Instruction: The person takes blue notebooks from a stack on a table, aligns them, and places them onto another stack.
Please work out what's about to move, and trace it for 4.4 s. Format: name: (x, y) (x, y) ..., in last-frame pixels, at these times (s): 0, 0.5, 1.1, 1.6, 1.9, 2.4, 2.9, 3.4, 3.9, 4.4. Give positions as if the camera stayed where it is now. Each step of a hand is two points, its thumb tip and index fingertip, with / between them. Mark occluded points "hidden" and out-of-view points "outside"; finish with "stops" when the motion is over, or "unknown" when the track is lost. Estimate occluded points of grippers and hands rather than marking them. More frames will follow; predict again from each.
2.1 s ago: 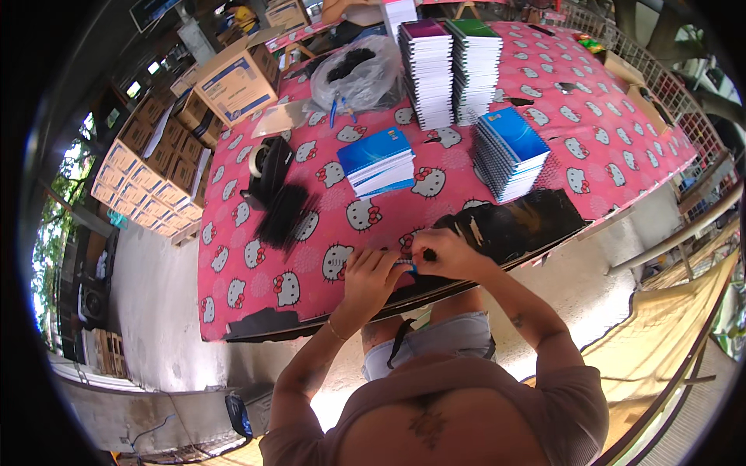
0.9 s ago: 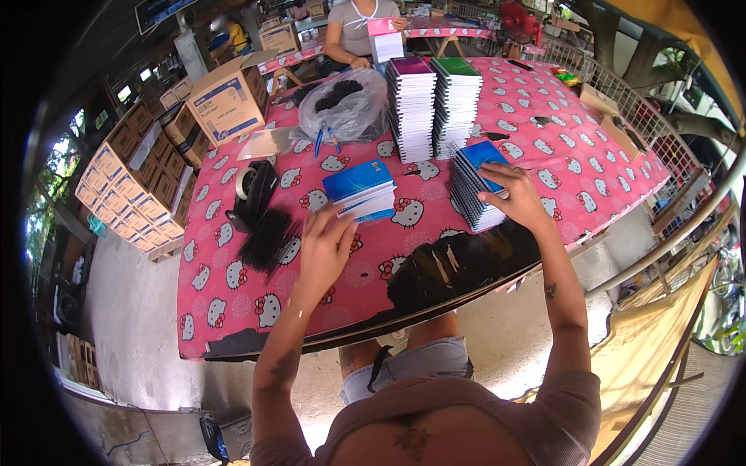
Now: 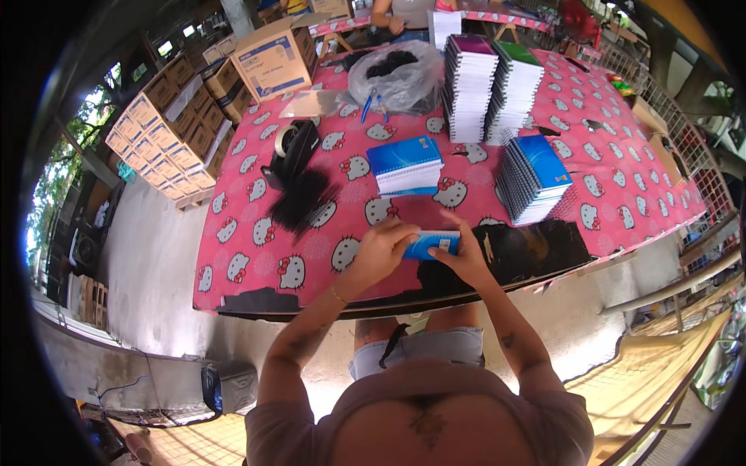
blue spiral notebook: (429, 245) (421, 253) (419, 250) (420, 255) (419, 258) (415, 268) (419, 257) (420, 253) (419, 263) (408, 253)
black spiral binding coil: hidden (319, 207) (365, 251) (373, 248) (384, 239) (389, 252) (402, 237) (408, 234) (413, 258) (405, 244)
left hand: (411, 234)/(416, 222) (332, 206)/(331, 199) (379, 252)/(380, 240) (385, 250)/(382, 237) (401, 254)/(389, 222) (396, 261)/(392, 253) (418, 281)/(395, 241) (421, 286)/(398, 244) (407, 268)/(405, 244) (429, 294)/(412, 251)
right hand: (434, 250)/(447, 213) (431, 259)/(426, 244) (432, 257)/(425, 243) (432, 260)/(424, 248) (432, 260)/(425, 246) (429, 268)/(421, 254) (427, 259)/(423, 244) (425, 258)/(421, 243) (420, 269)/(414, 256) (417, 263)/(412, 250)

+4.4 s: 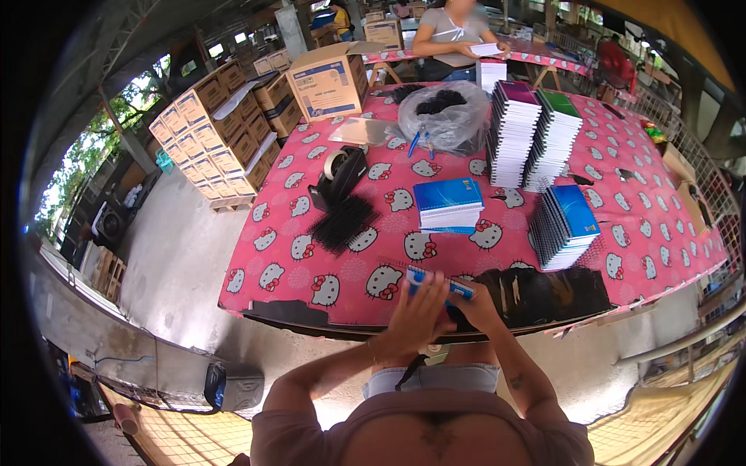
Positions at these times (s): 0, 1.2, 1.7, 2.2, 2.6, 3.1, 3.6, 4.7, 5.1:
blue spiral notebook: (441, 287) (453, 295) (452, 293) (517, 251) (586, 192) (574, 207) stops
blue spiral notebook: (448, 193) (448, 193) (448, 193) (448, 193) (448, 193) (448, 193) (452, 193) (450, 292) (448, 287)
black spiral binding coil: (438, 278) (451, 291) (452, 291) (514, 244) hidden hidden hidden hidden hidden
left hand: (455, 327)/(444, 285) (453, 296)/(452, 287) (449, 298)/(450, 290) (484, 231)/(486, 209) (567, 252)/(577, 232) (451, 210)/(453, 194) (443, 216)/(447, 203) (365, 238)/(363, 231) (367, 234)/(364, 230)
right hand: (447, 297)/(444, 285) (461, 300)/(460, 287) (460, 299)/(471, 290) (536, 257)/(532, 237) (600, 198)/(596, 178) (584, 207)/(590, 187) (561, 221)/(566, 200) (459, 294)/(462, 284) (455, 292)/(454, 281)

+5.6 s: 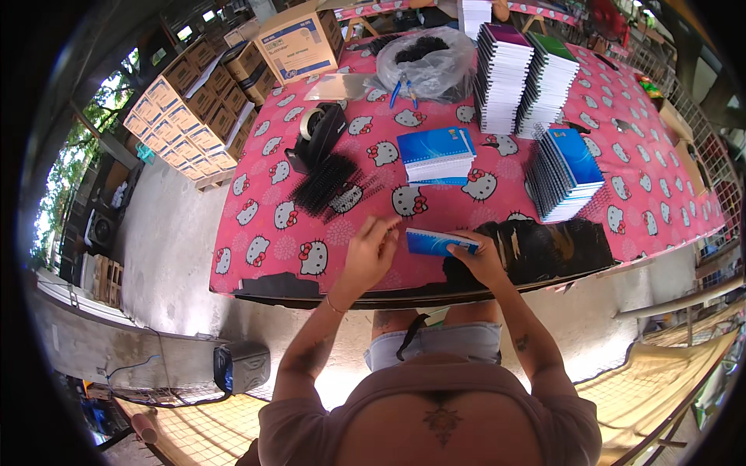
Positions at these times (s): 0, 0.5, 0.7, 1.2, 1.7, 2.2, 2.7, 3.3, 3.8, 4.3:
black spiral binding coil: (379, 231) (384, 235) (388, 235) (400, 233) (415, 237) (430, 237) (437, 234) (425, 235) (420, 235) (447, 237)
left hand: (394, 231)/(395, 219) (395, 236)/(391, 236) (400, 237)/(398, 230) (434, 271)/(412, 236) (423, 247)/(423, 230) (433, 266)/(427, 231) (442, 259)/(422, 214) (456, 282)/(441, 238) (460, 286)/(445, 242) (451, 247)/(444, 217)

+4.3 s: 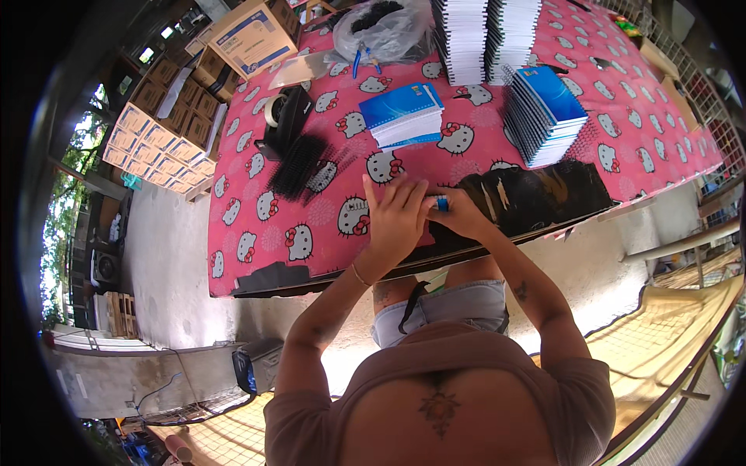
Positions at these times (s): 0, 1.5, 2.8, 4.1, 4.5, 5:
blue spiral notebook: (432, 204) (551, 91) stops
blue spiral notebook: (400, 105) (400, 105) (440, 203) (431, 204) stops
black spiral binding coil: hidden hidden hidden (365, 203) (375, 201) (390, 190)
left hand: (434, 208)/(421, 177) (530, 103)/(544, 95) (407, 208)/(412, 184) (382, 204)/(377, 195) (397, 204)/(395, 186) (401, 204)/(392, 183)
right hand: (425, 213)/(420, 194) (569, 120)/(574, 101) (442, 207)/(443, 193) (440, 208)/(433, 196) stops

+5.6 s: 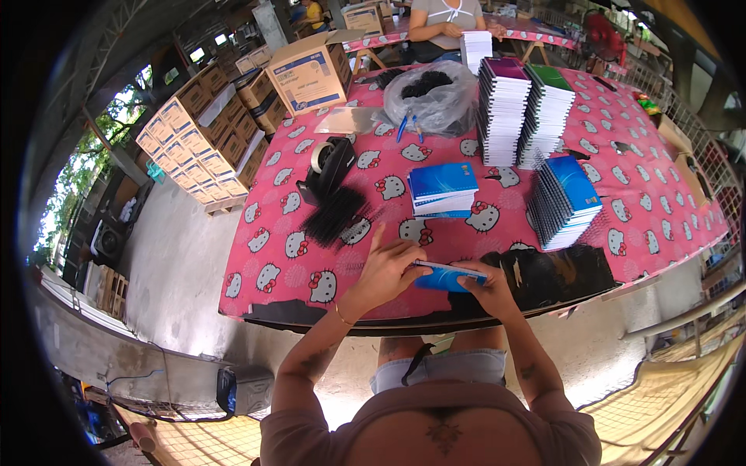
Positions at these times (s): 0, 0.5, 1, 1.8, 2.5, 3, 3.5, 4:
blue spiral notebook: (449, 277) (453, 272) (456, 272) (436, 271) (433, 270) (453, 277) (455, 279) (567, 172)
black spiral binding coil: (424, 263) (438, 249) (447, 253) (433, 263) (429, 262) (455, 269) (455, 272) hidden
left hand: (427, 274)/(423, 256) (445, 289)/(420, 246) (460, 289)/(437, 244) (456, 309)/(449, 269) (464, 306)/(453, 264) (451, 273)/(450, 267) (450, 275)/(449, 267) (470, 220)/(476, 204)
right hand: (460, 279)/(454, 266) (458, 273)/(454, 259) (458, 274)/(454, 258) (447, 281)/(443, 263) (443, 280)/(440, 268) (468, 276)/(464, 264) (457, 273)/(466, 270) (572, 174)/(570, 155)

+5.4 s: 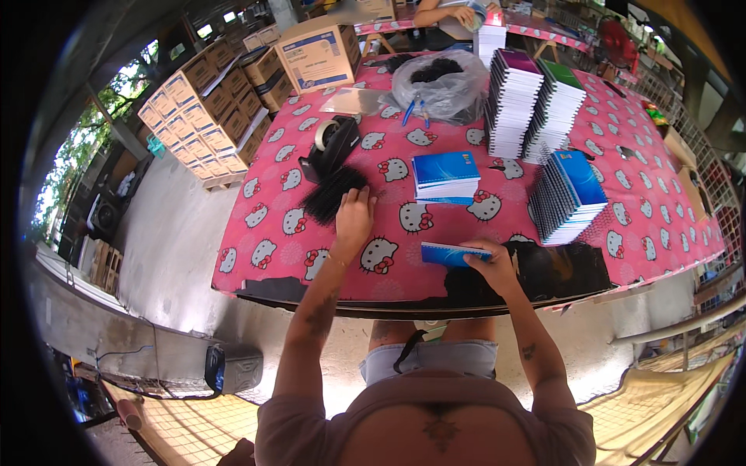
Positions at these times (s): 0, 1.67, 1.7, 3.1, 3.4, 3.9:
black spiral binding coil: (361, 196) (426, 232) (432, 232) (441, 247) (452, 256) (466, 261)
left hand: (380, 204)/(375, 198) (437, 261)/(417, 221) (438, 271)/(420, 231) (454, 287)/(442, 241) (464, 288)/(454, 245) (458, 269)/(457, 257)
right hand: (466, 259)/(464, 247) (455, 258)/(451, 244) (457, 258)/(453, 243) (451, 269)/(446, 256) (452, 268)/(448, 256) (455, 270)/(457, 253)

